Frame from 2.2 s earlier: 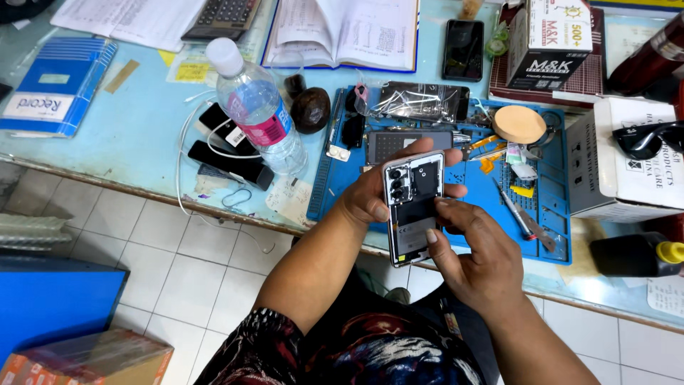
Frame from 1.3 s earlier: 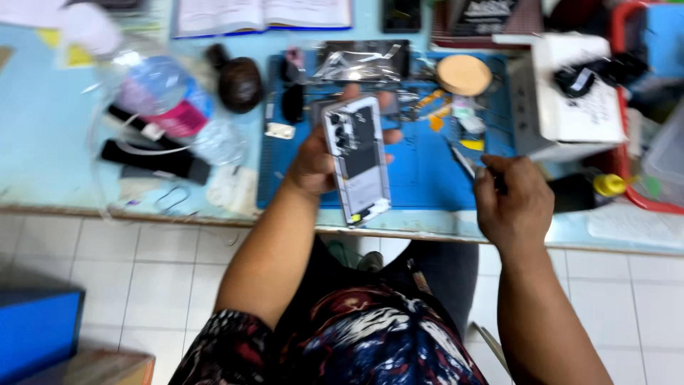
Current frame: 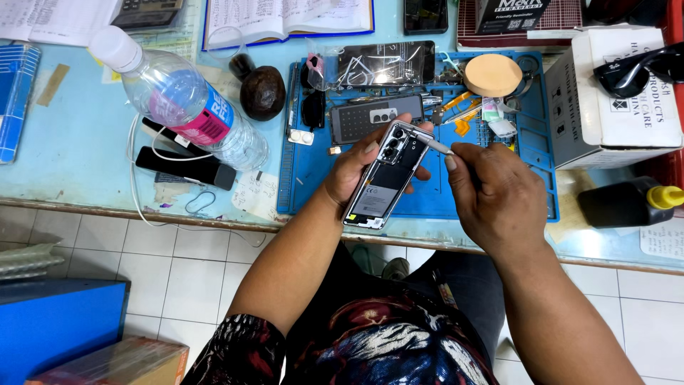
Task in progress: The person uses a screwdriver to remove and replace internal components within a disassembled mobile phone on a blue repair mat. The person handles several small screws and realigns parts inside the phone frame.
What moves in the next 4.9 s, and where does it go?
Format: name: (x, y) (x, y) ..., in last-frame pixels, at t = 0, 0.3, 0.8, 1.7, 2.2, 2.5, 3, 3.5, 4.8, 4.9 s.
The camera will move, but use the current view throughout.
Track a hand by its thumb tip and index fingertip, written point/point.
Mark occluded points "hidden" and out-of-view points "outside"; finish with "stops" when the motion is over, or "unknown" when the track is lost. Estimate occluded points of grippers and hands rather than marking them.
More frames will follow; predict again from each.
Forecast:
silver phone with exposed internals: (387, 176) (387, 177) (394, 188) (396, 179) (397, 177) (397, 176) (395, 177) (394, 176) (418, 191) (412, 191)
silver precision screwdriver with red cap: (447, 152) (445, 154) (467, 152) (486, 148) (493, 151) (496, 152) (504, 157) (509, 162) (561, 188) (561, 188)
left hand: (372, 146)/(408, 116) (374, 148)/(411, 117) (398, 157)/(419, 129) (415, 148)/(427, 123) (421, 145)/(428, 122) (422, 148)/(429, 124) (421, 148)/(427, 126) (422, 149)/(432, 124) (440, 175)/(449, 136) (425, 173)/(432, 137)
right hand: (448, 159)/(455, 152) (446, 161)/(454, 153) (469, 145)/(472, 137) (480, 146)/(486, 137) (479, 146)/(483, 140) (484, 144)/(486, 140) (475, 156)/(486, 141) (486, 170)/(490, 166) (456, 151)/(461, 137) (454, 152)/(464, 140)

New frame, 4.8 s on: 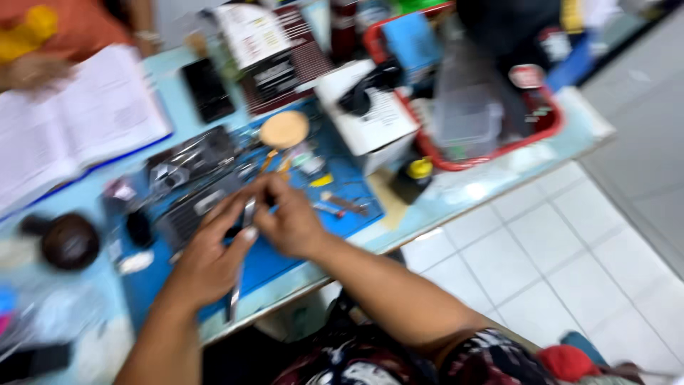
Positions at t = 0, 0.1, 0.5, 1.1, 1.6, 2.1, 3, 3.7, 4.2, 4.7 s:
silver phone with exposed internals: (240, 257) (241, 257) (229, 201) (201, 231) (207, 237) (209, 235) (211, 237) (210, 242) (216, 247) (223, 248)
left hand: (251, 233)/(247, 195) (248, 234)/(242, 198) (241, 213)/(236, 175) (213, 222)/(178, 183) (238, 233)/(184, 190) (241, 240)/(172, 176) (241, 243)/(165, 183) (252, 251)/(147, 210) (258, 258)/(167, 213) (263, 261)/(170, 219)
right hand: (256, 205)/(252, 193) (255, 207)/(256, 195) (240, 211)/(236, 198) (296, 228)/(284, 212) (222, 227)/(196, 188) (229, 233)/(192, 190) (223, 218)/(198, 200) (227, 237)/(241, 230) (227, 233)/(240, 227) (214, 220)/(215, 201)

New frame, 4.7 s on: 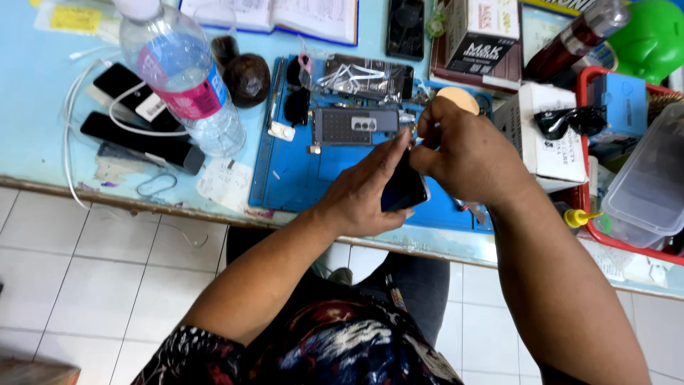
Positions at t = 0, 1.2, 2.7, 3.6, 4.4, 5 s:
silver phone with exposed internals: (405, 185) (352, 156) (356, 170) (364, 183) (372, 189) (370, 187)
silver precision screwdriver with red cap: hidden (444, 183) (415, 150) (438, 143) (430, 169) (423, 168)
left hand: (410, 216)/(405, 134) (327, 173)/(357, 84) (327, 174)/(381, 112) (343, 174)/(390, 130) (368, 172)/(392, 146) (368, 170)/(390, 145)
right hand: (417, 157)/(430, 143) (440, 200)/(452, 192) (416, 155)/(428, 152) (427, 147)/(447, 129) (429, 165)/(433, 160) (423, 167)/(428, 163)

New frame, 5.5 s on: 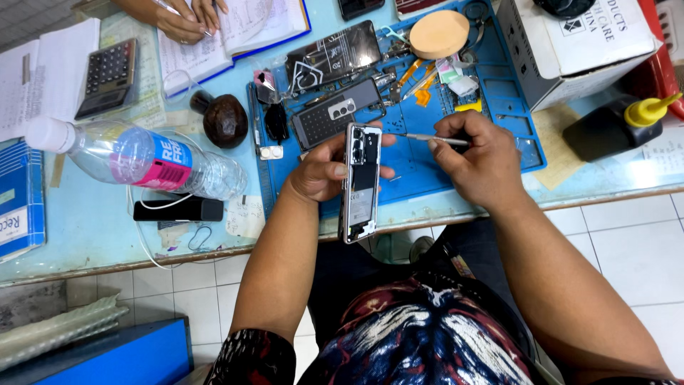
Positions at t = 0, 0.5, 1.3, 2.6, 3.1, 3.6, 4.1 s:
silver precision screwdriver with red cap: (436, 139) (432, 145) (416, 149) (413, 143) (410, 145) (410, 145) (417, 152)
left hand: (343, 170)/(378, 122) (340, 173)/(373, 119) (336, 170)/(372, 116) (339, 178)/(368, 122) (336, 179)/(364, 123) (338, 177)/(369, 122) (336, 177)/(370, 121)
right hand: (434, 141)/(444, 134) (434, 144)/(444, 142) (410, 147)/(419, 144) (412, 136)/(422, 128) (408, 139)/(417, 133) (409, 141)/(419, 133) (416, 151)/(427, 141)

